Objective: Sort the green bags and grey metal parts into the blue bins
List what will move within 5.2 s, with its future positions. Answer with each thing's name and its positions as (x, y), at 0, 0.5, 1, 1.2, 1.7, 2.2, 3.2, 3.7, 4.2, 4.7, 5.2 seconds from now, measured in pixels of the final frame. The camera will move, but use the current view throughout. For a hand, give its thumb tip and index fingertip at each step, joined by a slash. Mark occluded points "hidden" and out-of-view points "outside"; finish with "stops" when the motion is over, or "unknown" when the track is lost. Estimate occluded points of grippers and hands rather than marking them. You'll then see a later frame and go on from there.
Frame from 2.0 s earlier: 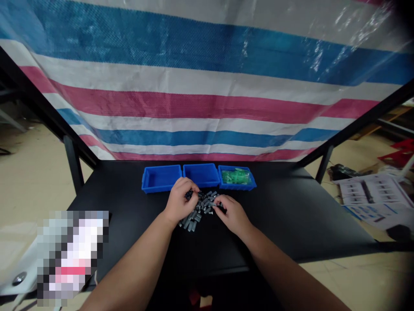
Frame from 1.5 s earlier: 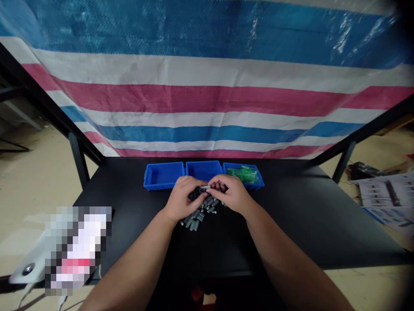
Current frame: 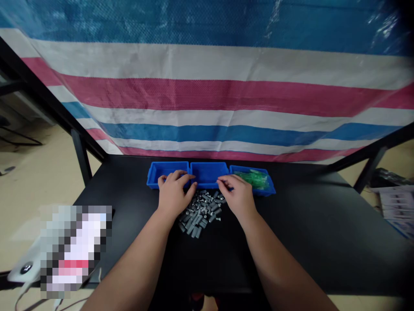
grey metal sleeve: hidden hidden hidden hidden hidden hidden hidden hidden (218, 200) (213, 197) (183, 175)
left hand: (195, 183)/(195, 178) (194, 181)/(195, 177) (190, 179)/(193, 177) (191, 180)/(195, 181) (204, 195)/(210, 191) (189, 181)/(195, 179) (190, 185)/(191, 176) (193, 184)/(196, 176) (198, 186)/(202, 180) (211, 199)/(217, 197) (183, 177)/(185, 176)
right hand: (220, 180)/(218, 180) (217, 183)/(214, 183) (222, 198)/(218, 198) (228, 200)/(219, 199) (225, 202)/(225, 199) (225, 198)/(220, 194) (222, 181)/(218, 182) (223, 200)/(219, 199) (222, 203)/(219, 202) (217, 197)/(213, 194) (219, 209)/(216, 209)

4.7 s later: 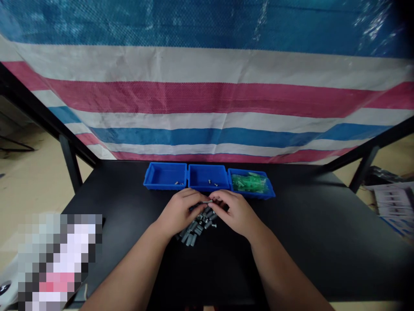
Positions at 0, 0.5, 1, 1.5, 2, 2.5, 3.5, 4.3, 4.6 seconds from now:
blue bin with green bags: (251, 183) (251, 183) (251, 183) (251, 183) (251, 181) (248, 175) stops
grey metal sleeve: (208, 202) (177, 180) hidden hidden hidden hidden hidden hidden hidden
small silver screw: hidden (212, 211) (217, 184) (218, 185) hidden hidden hidden hidden hidden
small silver screw: hidden hidden hidden hidden hidden hidden (211, 200) (216, 183) (215, 184)
left hand: (206, 205)/(212, 201) (177, 181)/(179, 180) (188, 189)/(188, 179) (190, 188)/(192, 183) (191, 188)/(194, 186) (190, 187)/(193, 185) (190, 188)/(193, 188) (184, 187)/(188, 183) (185, 188)/(189, 185)
right hand: (212, 202)/(208, 199) (215, 214)/(212, 214) (220, 185)/(217, 186) (223, 185)/(222, 186) (231, 191)/(231, 186) (231, 188)/(231, 184) (214, 201)/(209, 200) (216, 188)/(215, 185) (216, 187)/(216, 186)

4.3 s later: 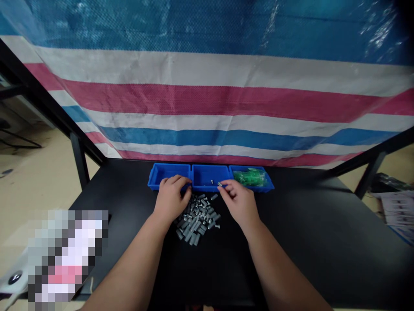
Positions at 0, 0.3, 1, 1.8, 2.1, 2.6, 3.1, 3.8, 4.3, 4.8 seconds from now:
small silver screw: (217, 226) (217, 226) (217, 226) (218, 220) (216, 214) (219, 183) hidden hidden hidden hidden
left hand: (189, 187)/(192, 183) (189, 187)/(193, 185) (205, 201)/(212, 197) (183, 181)/(183, 184) (184, 181)/(186, 183) (185, 182)/(187, 184) (185, 182)/(187, 184) (185, 182)/(187, 184) (185, 182)/(187, 184) (186, 184)/(189, 178)
right hand: (219, 188)/(219, 186) (220, 187)/(220, 187) (208, 200)/(207, 198) (219, 223)/(221, 222) (219, 219)/(220, 220) (221, 183)/(219, 182) (184, 253)/(183, 233) (208, 219)/(207, 208) (201, 234)/(205, 219) (213, 222)/(215, 218)

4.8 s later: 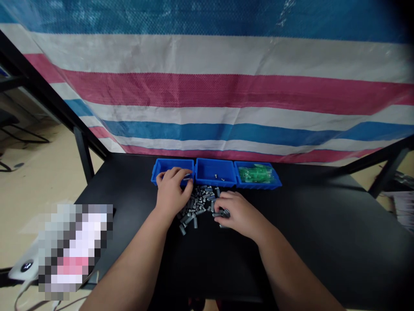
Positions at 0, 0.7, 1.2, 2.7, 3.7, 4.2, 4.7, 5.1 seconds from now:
grey metal sleeve: hidden (214, 215) (213, 190) hidden hidden hidden hidden hidden
grey metal sleeve: hidden hidden hidden hidden hidden (220, 197) (205, 183) (186, 175)
left hand: (190, 179)/(193, 174) (193, 186)/(201, 180) (206, 195)/(211, 186) (185, 177)/(187, 178) (187, 178)/(189, 178) (191, 180)/(192, 181) (202, 187)/(206, 182) (186, 176)/(187, 176)
right hand: (217, 218)/(219, 214) (218, 216)/(216, 216) (216, 194)/(213, 188) (222, 206)/(218, 207) (224, 189)/(222, 189) (223, 198)/(224, 197) (218, 196)/(218, 196) (218, 198)/(215, 193)

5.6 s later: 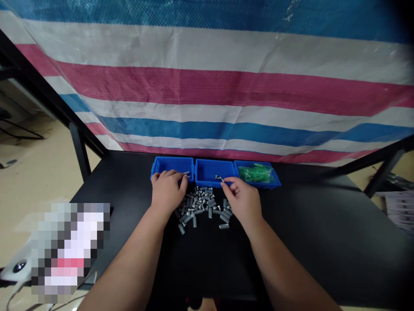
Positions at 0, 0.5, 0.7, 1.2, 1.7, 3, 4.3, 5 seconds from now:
right hand: (223, 183)/(223, 182) (221, 193)/(217, 191) (219, 199)/(212, 197) (220, 198)/(215, 195) (220, 197)/(216, 198) (217, 199)/(212, 198) (218, 191)/(215, 191) (218, 196)/(216, 197)

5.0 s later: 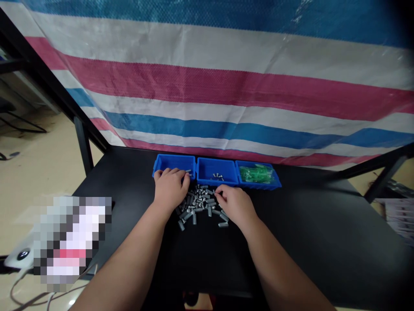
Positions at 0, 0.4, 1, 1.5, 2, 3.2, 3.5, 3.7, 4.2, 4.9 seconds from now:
small silver screw: (215, 192) (223, 179) hidden hidden hidden hidden hidden hidden hidden hidden
small silver screw: hidden hidden hidden hidden hidden (226, 207) (227, 183) (227, 175) (226, 178) (225, 178)
right hand: (219, 194)/(216, 195) (225, 183)/(224, 185) (225, 196)/(227, 197) (222, 206)/(223, 205) (229, 180)/(228, 178) (230, 209)/(226, 210) (229, 186)/(227, 184) (229, 178)/(228, 175) stops

